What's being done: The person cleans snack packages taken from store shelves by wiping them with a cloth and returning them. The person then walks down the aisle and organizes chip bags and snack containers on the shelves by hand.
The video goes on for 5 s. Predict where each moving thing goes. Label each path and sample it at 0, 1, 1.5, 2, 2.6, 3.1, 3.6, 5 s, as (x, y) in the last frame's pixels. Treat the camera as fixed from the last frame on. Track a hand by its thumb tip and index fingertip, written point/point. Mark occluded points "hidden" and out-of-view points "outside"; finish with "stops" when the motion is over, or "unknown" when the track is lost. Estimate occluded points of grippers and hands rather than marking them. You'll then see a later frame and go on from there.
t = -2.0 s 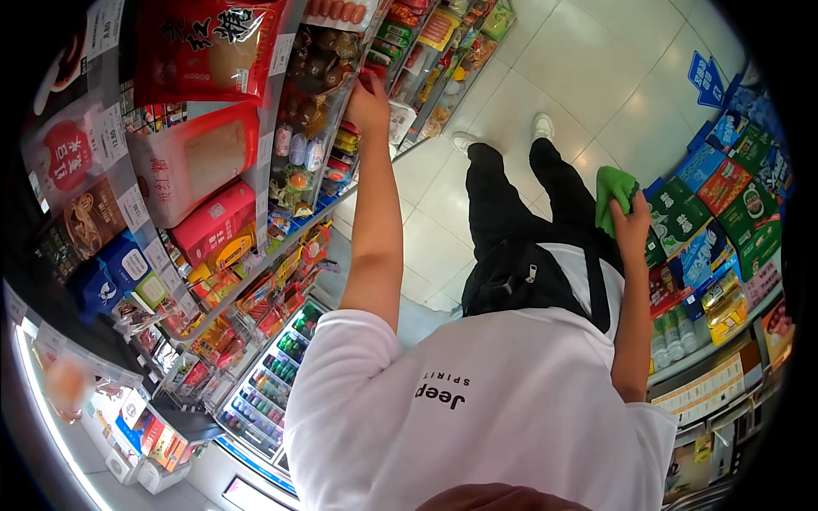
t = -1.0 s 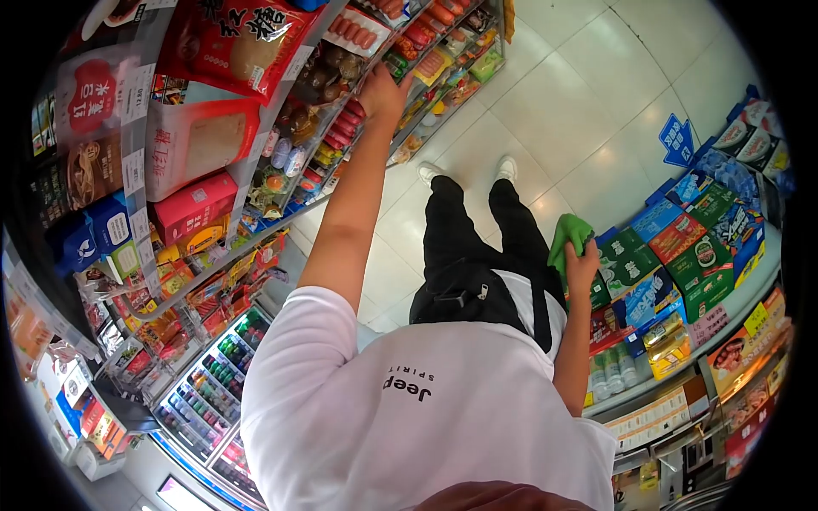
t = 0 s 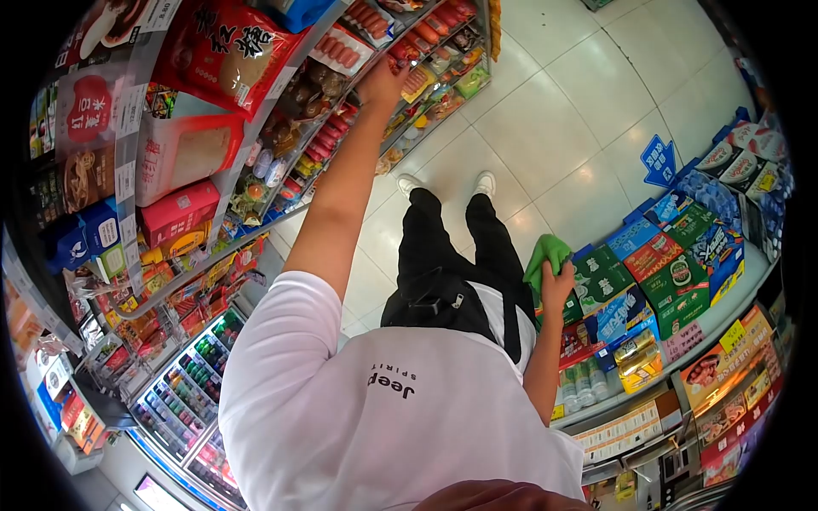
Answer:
green cleaning cloth: (547, 258) (557, 259) (569, 266) (639, 199) (688, 133) (708, 95) (720, 135) hidden
left hand: (409, 66)/(384, 56) (404, 69)/(379, 55) (413, 84)/(385, 61) (441, 210)/(433, 209) (490, 172)/(494, 178) (609, 194)/(614, 191) (661, 165)/(669, 166) outside
right hand: (548, 263)/(557, 259) (558, 265)/(566, 261) (572, 270)/(579, 267) (641, 204)/(649, 199) (669, 195)/(675, 196) (711, 93)/(707, 90) (720, 135)/(719, 136) unknown

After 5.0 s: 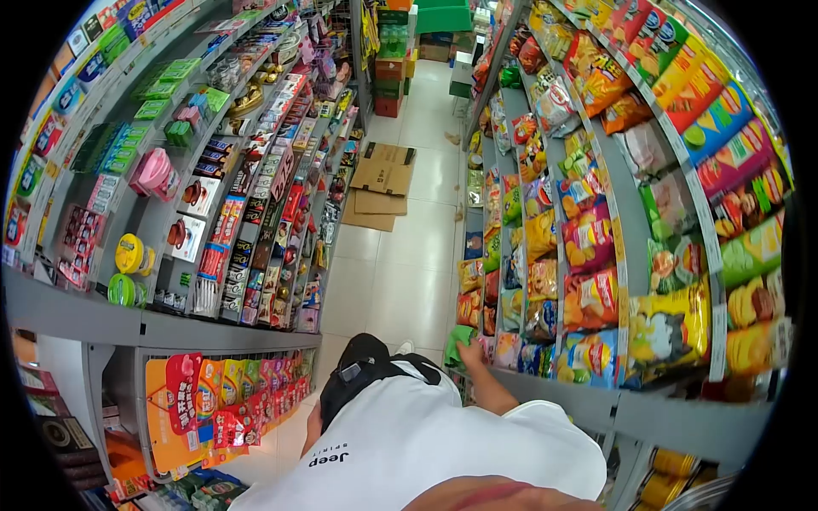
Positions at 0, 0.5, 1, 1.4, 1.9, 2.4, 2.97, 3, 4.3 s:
green cleaning cloth: (458, 344) (466, 301) (467, 243) (462, 202) (458, 141) (453, 148) (441, 140) (442, 141) (451, 151)
left hand: (326, 407)/(329, 408) (326, 341)/(330, 343) (312, 229)/(315, 233) (326, 204)/(330, 207) (367, 174)/(372, 177) (371, 159)/(376, 162) (363, 164)/(370, 166) (363, 164)/(370, 167) (363, 150)/(369, 156)
right hand: (457, 343)/(464, 341) (465, 301)/(471, 300) (466, 244)/(473, 245) (459, 201)/(467, 204) (457, 138)/(462, 141) (450, 144)/(456, 146) (438, 137)/(443, 139) (439, 138)/(443, 140) (447, 148)/(451, 148)

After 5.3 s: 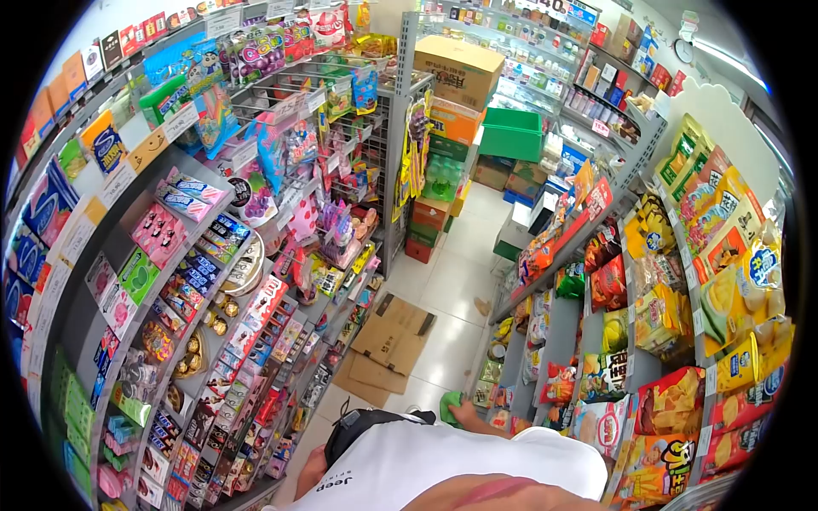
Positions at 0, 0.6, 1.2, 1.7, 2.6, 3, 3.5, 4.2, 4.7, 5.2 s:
green cleaning cloth: (450, 406) (449, 405) (433, 376) (405, 365) (412, 362) (414, 362) (414, 366) (445, 372) (485, 375) (460, 395)
left hand: (334, 448)/(341, 446) (334, 445)/(339, 445) (332, 415)/(332, 415) (407, 374)/(411, 359) (414, 368)/(417, 357) (415, 370)/(415, 358) (417, 374)/(418, 360) (448, 380)/(449, 367) (485, 384)/(489, 371) (457, 403)/(469, 391)
right hand: (448, 407)/(455, 403) (445, 405)/(452, 402) (434, 377)/(437, 368) (415, 375)/(413, 359) unknown

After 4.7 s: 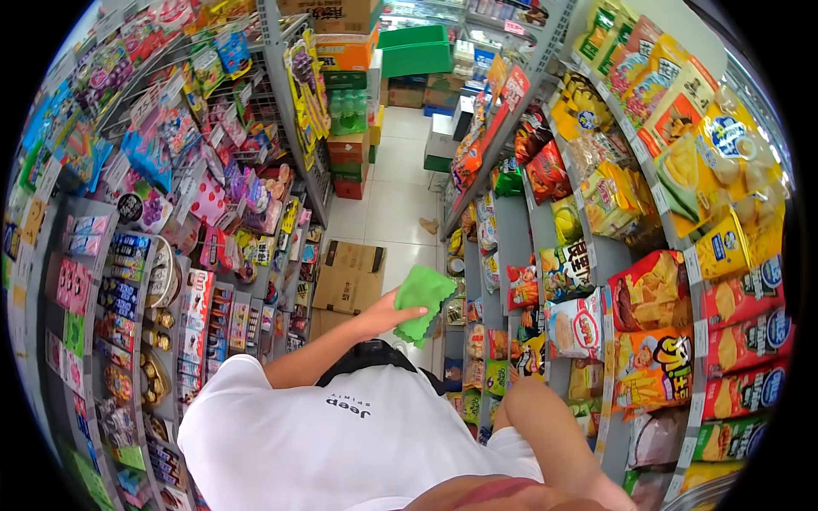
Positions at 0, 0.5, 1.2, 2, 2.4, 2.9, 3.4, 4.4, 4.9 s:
green cleaning cloth: (423, 301) (404, 331) (422, 395) (405, 386) (401, 384) (405, 393) (413, 405) stops
left hand: (425, 312)/(428, 296) (402, 341)/(414, 323) (412, 401)/(431, 386) (395, 391)/(414, 377) (393, 389)/(411, 376) (399, 399)/(416, 386) (406, 411)/(424, 399) (415, 414)/(431, 400) (408, 414)/(425, 402)
right hand: outside (430, 435)/(430, 433) (443, 446)/(431, 444) unknown

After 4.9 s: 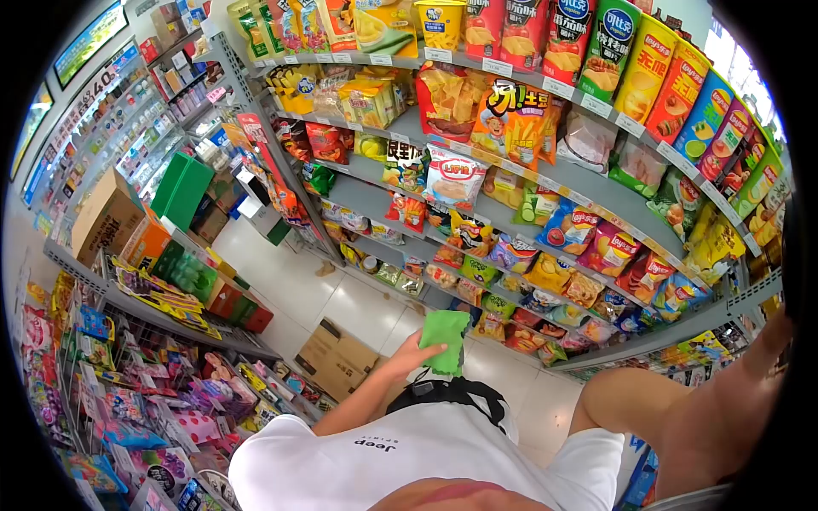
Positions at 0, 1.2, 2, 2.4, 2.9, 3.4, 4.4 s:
green cleaning cloth: (445, 340) (501, 266) (451, 232) (444, 222) (441, 223) (477, 253) (479, 251)
yellow cup of potato sticks: hidden hidden outside outside outside outside (480, 211)
left hand: (446, 347)/(446, 330) (410, 13)/outside outside outside outside outside (476, 217)/(474, 199)

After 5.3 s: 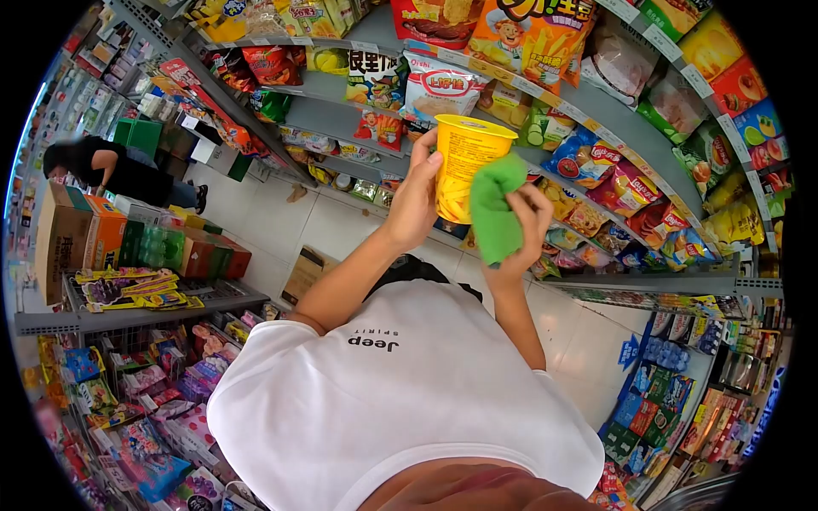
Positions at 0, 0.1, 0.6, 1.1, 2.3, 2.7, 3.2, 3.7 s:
green cleaning cloth: (496, 207) (526, 190) (529, 187) (543, 187) (517, 215) (547, 183) (571, 205) (550, 224)
yellow cup of potato sticks: (467, 169) (477, 173) (476, 169) (491, 173) (509, 164) (509, 186) (493, 182) (502, 193)
left hand: (441, 154)/(445, 130) (454, 167)/(450, 132) (459, 158)/(457, 123) (472, 152)/(486, 132) (495, 211)/(503, 158) (499, 215)/(512, 166) (471, 229)/(462, 133) (497, 231)/(510, 157)
right hand: (487, 210)/(508, 190) (497, 195)/(520, 174) (507, 190)/(527, 169) (521, 192)/(542, 170) (515, 229)/(531, 188) (534, 210)/(553, 173) (575, 215)/(592, 190) (552, 249)/(552, 205)

